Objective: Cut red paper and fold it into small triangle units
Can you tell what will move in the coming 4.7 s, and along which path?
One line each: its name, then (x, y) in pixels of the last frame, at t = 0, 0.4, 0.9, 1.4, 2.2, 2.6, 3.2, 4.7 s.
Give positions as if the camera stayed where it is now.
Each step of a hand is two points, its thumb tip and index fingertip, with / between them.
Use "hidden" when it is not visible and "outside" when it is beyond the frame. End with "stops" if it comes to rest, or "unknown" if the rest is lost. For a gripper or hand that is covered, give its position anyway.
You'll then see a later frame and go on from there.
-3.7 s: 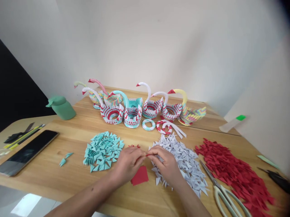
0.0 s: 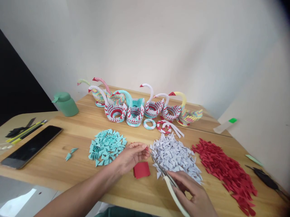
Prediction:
cream-handled scissors: (169, 180) (168, 179) (165, 179) (167, 181) (159, 175) (164, 178) (163, 178) (161, 177)
small folded red paper piece: (147, 149) (148, 150) (148, 151) (147, 149) (145, 148) (144, 146) (147, 150) (143, 143)
left hand: (147, 146)/(148, 149) (147, 147)/(149, 150) (149, 148)/(149, 150) (147, 145)/(148, 149) (147, 145)/(146, 148) (144, 141)/(144, 145) (149, 147)/(148, 150) (144, 140)/(144, 144)
right hand: (173, 185)/(166, 174) (173, 184)/(167, 174) (170, 184)/(164, 173) (169, 183)/(163, 174) (163, 180)/(157, 168) (168, 183)/(162, 173) (166, 181)/(160, 171) (163, 180)/(157, 170)

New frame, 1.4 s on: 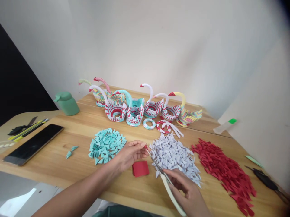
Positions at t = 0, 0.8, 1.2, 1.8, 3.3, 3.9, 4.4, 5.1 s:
cream-handled scissors: (165, 178) (157, 173) (162, 176) (162, 176) (159, 174) (161, 174) (168, 178) (212, 180)
small folded red paper piece: (146, 147) (145, 147) (143, 144) (146, 149) (142, 142) (144, 144) (141, 141) (148, 150)
left hand: (146, 144)/(147, 147) (146, 144)/(145, 147) (143, 139)/(143, 144) (148, 145)/(147, 148) (143, 139)/(143, 142) (144, 141)/(145, 144) (143, 140)/(143, 143) (151, 151)/(147, 153)
right hand: (168, 181)/(161, 172) (161, 178)/(156, 166) (167, 181)/(161, 172) (165, 179)/(159, 170) (162, 178)/(156, 168) (164, 178)/(158, 169) (172, 181)/(166, 169) (206, 181)/(203, 174)

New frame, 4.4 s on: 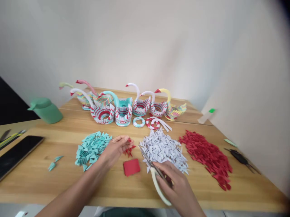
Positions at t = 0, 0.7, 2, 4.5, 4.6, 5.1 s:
cream-handled scissors: (155, 172) (196, 167) (198, 170) stops
small folded red paper piece: (129, 140) (136, 148) (139, 149) hidden hidden hidden
left hand: (131, 138)/(131, 142) (138, 148)/(136, 151) (136, 148)/(138, 149) (126, 138)/(126, 141) (125, 141)/(127, 143) (128, 142)/(131, 142)
right hand: (160, 173)/(154, 163) (191, 168)/(189, 162) (142, 150)/(141, 156) (145, 195)/(144, 202) (135, 178)/(136, 180) (133, 169)/(135, 173)

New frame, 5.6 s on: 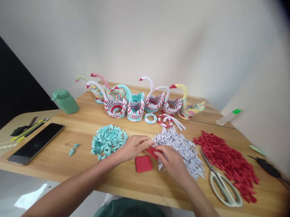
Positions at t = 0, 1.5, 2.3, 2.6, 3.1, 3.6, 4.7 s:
red paper sheet: (152, 151) (151, 140) (151, 142) (151, 142) (150, 142) (150, 142) (148, 140)
left hand: (152, 143)/(153, 149) (151, 144)/(151, 140) (153, 144)/(149, 145) (154, 143)/(149, 145) (153, 143)/(149, 145) (153, 143)/(150, 145) (149, 141)/(146, 144)
right hand: (156, 152)/(153, 152) (157, 142)/(157, 144) (156, 141)/(155, 139) (156, 141)/(155, 140) (156, 142)/(155, 140) (156, 141)/(155, 139) (169, 162)/(163, 160)

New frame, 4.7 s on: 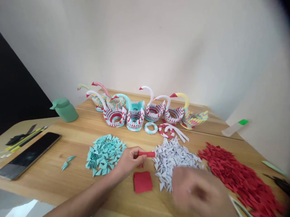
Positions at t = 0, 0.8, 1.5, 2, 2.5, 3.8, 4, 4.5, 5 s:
red paper sheet: (147, 154) (146, 153) (146, 153) (148, 152) (145, 149) (143, 150) (146, 157) (148, 154) (147, 154)
left hand: (148, 156)/(145, 158) (148, 155)/(145, 155) (148, 154)/(145, 155) (146, 153)/(144, 155) (142, 146)/(139, 148) (143, 148)/(141, 154) (146, 155)/(140, 161) (148, 155)/(146, 159) (147, 154)/(144, 160)
right hand: (170, 186)/(163, 183) (150, 154)/(148, 158) (149, 154)/(148, 158) (149, 154)/(147, 150) (152, 151)/(149, 143) (149, 153)/(150, 162) (152, 150)/(147, 150) (153, 148)/(154, 152) (163, 154)/(161, 148)

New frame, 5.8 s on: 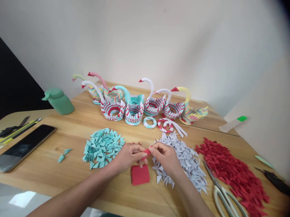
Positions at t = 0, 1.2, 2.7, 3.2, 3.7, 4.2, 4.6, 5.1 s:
red paper sheet: (147, 152) (145, 148) (143, 143) (143, 145) (144, 150) (148, 155) (149, 154) (148, 157)
left hand: (149, 154)/(147, 158) (146, 149)/(143, 153) (144, 144)/(143, 151) (142, 142)/(140, 149) (146, 148)/(141, 153) (149, 156)/(146, 163) (148, 155)/(145, 161) (149, 155)/(143, 162)
right hand: (149, 147)/(151, 154) (155, 142)/(152, 142) (146, 148)/(146, 153) (146, 149)/(147, 156) (147, 150)/(147, 151) (150, 148)/(150, 152) (151, 146)/(151, 152) (148, 149)/(149, 154)

